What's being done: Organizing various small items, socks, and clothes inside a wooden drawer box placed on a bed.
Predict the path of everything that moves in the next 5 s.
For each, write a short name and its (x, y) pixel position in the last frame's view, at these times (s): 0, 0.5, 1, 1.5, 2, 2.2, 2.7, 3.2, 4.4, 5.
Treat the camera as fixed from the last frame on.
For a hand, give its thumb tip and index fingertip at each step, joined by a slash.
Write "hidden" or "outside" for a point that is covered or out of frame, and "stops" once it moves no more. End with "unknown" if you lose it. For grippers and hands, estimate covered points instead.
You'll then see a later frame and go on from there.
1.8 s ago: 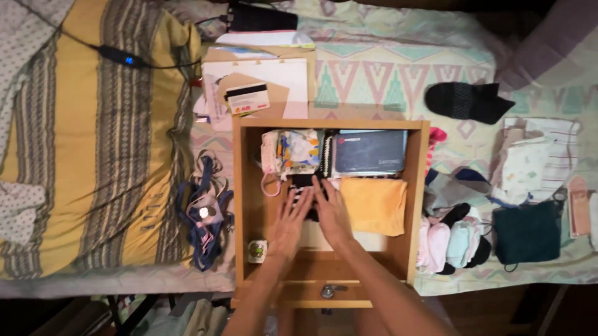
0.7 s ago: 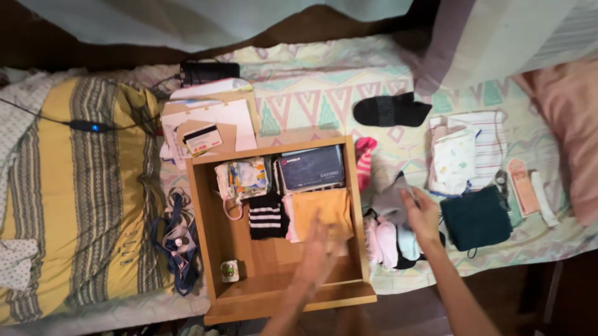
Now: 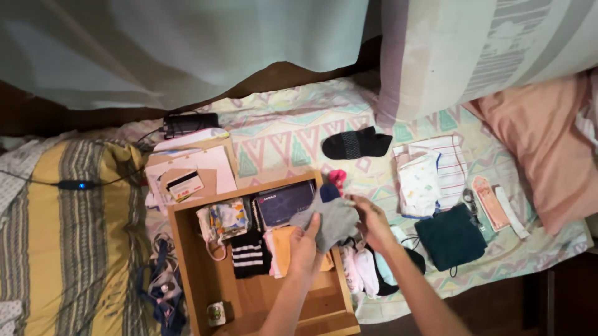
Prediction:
grey sock with navy heel and toe: (329, 220) (328, 221) (320, 223) (312, 236) (302, 261) (297, 264) (290, 270) (288, 271) (266, 273) (251, 278)
black patterned ankle sock: (356, 145) (356, 145) (368, 157) (357, 197) (328, 264) (323, 263) (313, 272) (335, 256) (295, 310) (280, 317)
left hand: (316, 217)/(323, 213) (328, 229)/(331, 220) (328, 242)/(325, 227) (321, 265)/(319, 235) (321, 292)/(324, 255) (315, 292)/(319, 259) (303, 291)/(308, 259) (273, 267)/(289, 256) (266, 280)/(298, 274) (245, 285)/(280, 273)
right hand: (357, 198)/(350, 197) (363, 148)/(365, 153) (377, 157)/(378, 153) (362, 231)/(363, 217) (331, 262)/(352, 233) (330, 261)/(343, 248) (321, 280)/(344, 260) (335, 269)/(341, 253) (299, 284)/(311, 262) (289, 289)/(293, 278)

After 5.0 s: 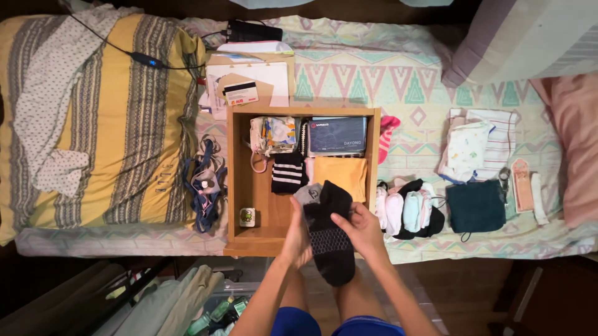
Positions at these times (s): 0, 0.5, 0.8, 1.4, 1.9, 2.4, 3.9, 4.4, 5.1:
grey sock with navy heel and toe: (307, 197) (299, 185) (294, 179) (304, 200) (302, 186) (314, 220) (323, 213) (333, 203) (354, 186)
black patterned ankle sock: (331, 235) (328, 212) (329, 199) (330, 195) (332, 216) (322, 199) (336, 200) (353, 212) (371, 202)
pink striped sock: (387, 136) (387, 136) (387, 136) (387, 136) (387, 136) (387, 136) (354, 207) (377, 218) (389, 217)
left hand: (300, 202)/(331, 201) (317, 198)/(324, 193) (306, 183)/(318, 179) (278, 183)/(306, 174) (328, 202)/(334, 200) (320, 208)/(318, 195) (336, 233)/(338, 201) (334, 238)/(337, 189) (375, 231)/(371, 204)
right hand: (337, 216)/(340, 209) (337, 219)/(335, 209) (337, 216)/(336, 199) (350, 209)/(338, 206) (339, 234)/(341, 227) (386, 153)/(388, 154) (344, 216)/(356, 211) (369, 215)/(367, 207) (375, 206)/(375, 208)

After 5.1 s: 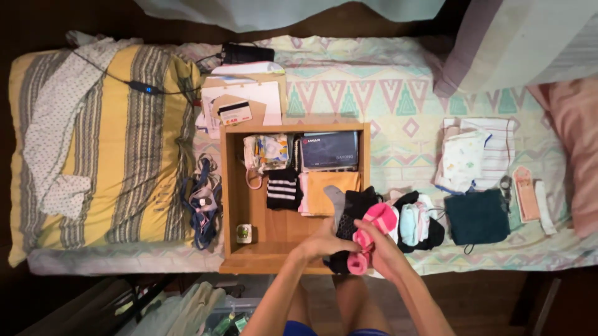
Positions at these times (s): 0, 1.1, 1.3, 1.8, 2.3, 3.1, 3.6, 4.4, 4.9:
grey sock with navy heel and toe: (335, 203) (365, 76) (374, 78) stops
black patterned ankle sock: (352, 219) (359, 81) (344, 81) stops
pink striped sock: (371, 233) (359, 97) (340, 96) stops
dark teal cloth pouch: (477, 217) (477, 217) (477, 217) (477, 217) (477, 217) (464, 202) (475, 218) (344, 233) (322, 240)
left hand: (360, 248)/(357, 220) (339, 97)/(317, 82) (340, 103)/(310, 77) (358, 156)/(362, 134) (383, 235)/(392, 208) (406, 231)/(415, 207) (427, 225)/(419, 204) (346, 225)/(343, 218) (318, 228)/(318, 231)
right hand: (361, 222)/(362, 224) (387, 99)/(401, 83) (386, 110)/(396, 97) (402, 180)/(402, 174) (454, 219)/(453, 221) (469, 204)/(463, 205) (472, 228)/(488, 221) (347, 234)/(348, 229) (319, 244)/(318, 237)

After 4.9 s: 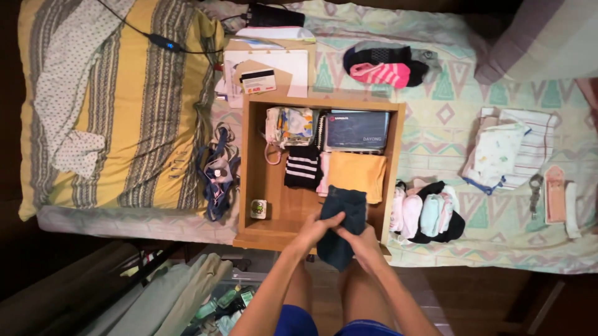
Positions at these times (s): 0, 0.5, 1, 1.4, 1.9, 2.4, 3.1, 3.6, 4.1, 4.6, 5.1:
dark teal cloth pouch: (341, 224) (357, 233) (368, 233) (379, 234) (376, 227) (371, 212) (353, 173) stops
black socks with white stripes: (302, 168) (301, 168) (271, 169) (263, 164) stops
folded orange and pink cloth stack: (354, 175) (354, 175) (354, 175) (354, 175) (344, 174) (310, 174) (311, 173) stops
pale blue and white fabric bundle: (436, 214) (436, 214) (436, 214) (436, 214) (436, 214) (436, 214) (436, 214) (436, 214) (436, 214) (436, 214) (429, 187)
plain black fabric piece: (453, 228) (453, 228) (453, 228) (453, 228) (453, 228) (453, 228) (453, 228) (453, 228) (453, 228) (453, 228) (450, 202)
left hand: (340, 212)/(339, 214) (303, 174)/(297, 179) (264, 174)/(268, 185) (283, 179)/(284, 198) (329, 179)/(308, 176) (292, 178)/(280, 180) (288, 176)/(279, 174) (268, 213)/(254, 198) (311, 213)/(302, 195) (406, 225)/(416, 207) (416, 215)/(443, 209)
right hand: (339, 228)/(338, 220) (366, 229)/(361, 226) (376, 232)/(372, 229) (385, 235)/(383, 227) (382, 233)/(382, 229) (377, 210)/(376, 205) (354, 181)/(365, 155) (360, 186)/(350, 162) (395, 209)/(408, 194) (444, 231)/(458, 225) (443, 206)/(444, 205)

